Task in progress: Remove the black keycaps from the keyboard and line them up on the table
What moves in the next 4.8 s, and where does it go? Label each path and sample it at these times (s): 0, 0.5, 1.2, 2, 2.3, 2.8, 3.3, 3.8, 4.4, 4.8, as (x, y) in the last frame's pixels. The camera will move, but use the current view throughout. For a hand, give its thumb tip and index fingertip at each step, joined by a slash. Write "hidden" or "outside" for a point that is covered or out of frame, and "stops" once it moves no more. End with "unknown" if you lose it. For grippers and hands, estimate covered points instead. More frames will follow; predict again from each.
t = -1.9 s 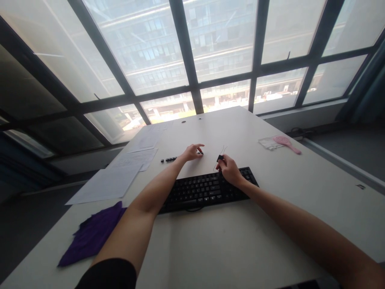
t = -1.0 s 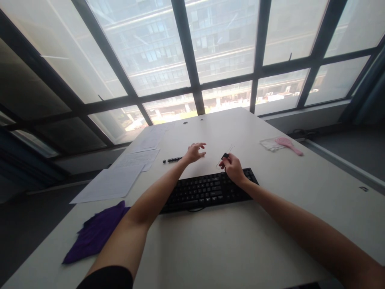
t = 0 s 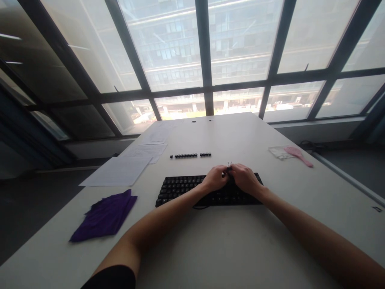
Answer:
wire keycap puller with black handle: (229, 169) (236, 163) (236, 162) (240, 159) (239, 159) (239, 160) (243, 158) (237, 161) (230, 169) (240, 160)
black keycap: hidden (232, 173) (228, 170) (222, 161) (214, 152) stops
left hand: (227, 176)/(230, 176) (233, 175)/(235, 172) (230, 171)/(233, 168) (223, 164)/(224, 162) (215, 154)/(217, 151) (215, 156)/(217, 150) (214, 144)/(216, 142) (227, 170)/(235, 170) (233, 175)/(234, 176) (235, 176)/(237, 172)
right hand: (231, 171)/(231, 174) (234, 165)/(235, 169) (234, 164)/(233, 165) (238, 160)/(238, 163) (237, 161)/(237, 164) (237, 161)/(237, 165) (241, 159)/(240, 162) (236, 164)/(236, 168) (234, 170)/(232, 173) (238, 164)/(238, 167)

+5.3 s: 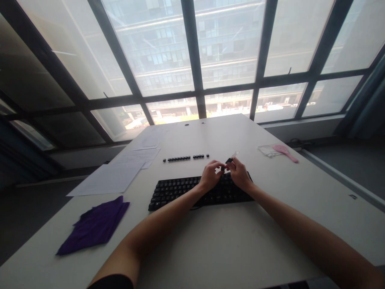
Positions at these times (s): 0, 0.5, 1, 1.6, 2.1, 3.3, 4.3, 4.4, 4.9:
wire keycap puller with black handle: (229, 161) (229, 161) (229, 161) (231, 160) (231, 160) (230, 160) (230, 161) (230, 161) (224, 169)
black keycap: (223, 169) (224, 169) (223, 169) (224, 169) (212, 159) (211, 154) stops
left hand: (223, 171)/(226, 168) (224, 173)/(228, 168) (225, 170)/(228, 171) (223, 172)/(227, 170) (213, 161)/(214, 157) (209, 157)/(210, 150) (220, 166)/(226, 165) (222, 170)/(230, 169) (227, 175)/(231, 174)

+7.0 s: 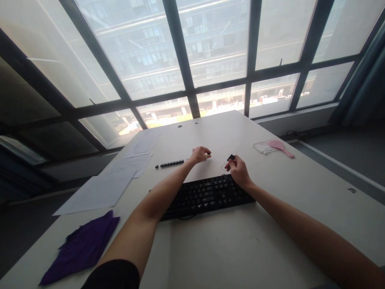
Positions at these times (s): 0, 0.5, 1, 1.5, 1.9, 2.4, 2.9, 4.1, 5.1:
wire keycap puller with black handle: (231, 158) (231, 158) (228, 160) (223, 165) (222, 156) (219, 150) (217, 151) (152, 191) (159, 189)
black keyboard: (202, 196) (202, 196) (202, 196) (194, 200) (193, 200) (186, 203) stops
left hand: (210, 156)/(211, 154) (210, 158)/(210, 155) (187, 155)/(189, 154) (148, 197)/(147, 207) (154, 199)/(157, 205) (154, 197)/(158, 202) (154, 197)/(158, 203) (153, 202)/(157, 199) (157, 204)/(160, 199)
right hand: (229, 159)/(229, 163) (228, 158)/(229, 163) (227, 161)/(227, 165) (221, 167)/(222, 172) (220, 156)/(221, 160) (215, 153)/(215, 154) (213, 152)/(214, 153) (153, 194)/(156, 198) (157, 192)/(158, 196)

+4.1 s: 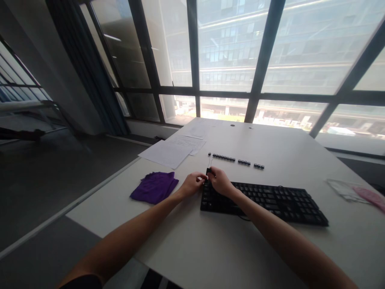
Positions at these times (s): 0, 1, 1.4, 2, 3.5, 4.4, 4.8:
wire keycap puller with black handle: (209, 171) (215, 172) (216, 169) (222, 166) stops
black keycap: hidden (210, 181) (207, 177) (204, 169) (207, 157) stops
left hand: (205, 180)/(207, 179) (210, 184)/(211, 181) (210, 180)/(211, 175) (206, 171)/(206, 168) (208, 158)/(207, 154) stops
right hand: (208, 174)/(210, 178) (213, 174)/(212, 177) (214, 171)/(213, 173) (219, 166)/(218, 169) (218, 167)/(218, 170) stops

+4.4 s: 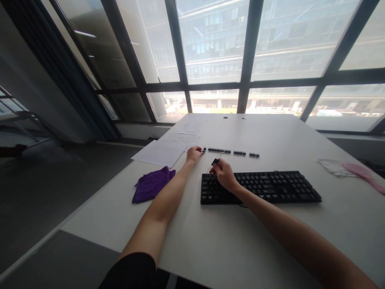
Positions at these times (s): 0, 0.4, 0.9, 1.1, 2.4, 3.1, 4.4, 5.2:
left hand: (203, 152)/(202, 150) (203, 152)/(202, 150) (205, 162)/(209, 160) (205, 173)/(209, 171) (210, 179)/(210, 178) (209, 178)/(210, 178) (210, 176)/(211, 175) (209, 175)/(212, 172)
right hand: (213, 164)/(213, 167) (214, 163)/(215, 166) (210, 168)/(210, 172) (210, 169)/(211, 173) (210, 172)/(209, 175) (210, 172)/(209, 174) (211, 169)/(209, 171) (211, 165)/(213, 167)

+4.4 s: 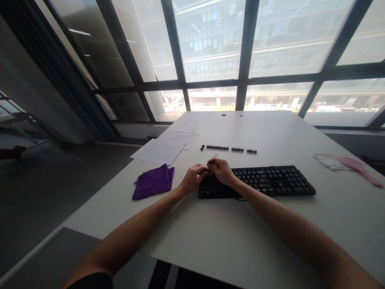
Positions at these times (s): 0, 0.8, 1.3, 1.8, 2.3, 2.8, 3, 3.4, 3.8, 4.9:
wire keycap puller with black handle: (211, 163) (214, 159) stops
black keycap: (208, 171) (208, 168) (201, 164) (201, 155) (204, 149) stops
left hand: (208, 173)/(209, 172) (206, 172)/(210, 169) (202, 166)/(202, 162) (203, 156)/(205, 154) (204, 150)/(206, 148) (205, 150)/(206, 148) (205, 150)/(206, 148) (205, 150)/(206, 147) (205, 149)/(206, 148) (203, 149)/(200, 145)
right hand: (208, 166)/(207, 168) (209, 161)/(211, 164) (213, 156)/(214, 160) (211, 158)/(213, 162) stops

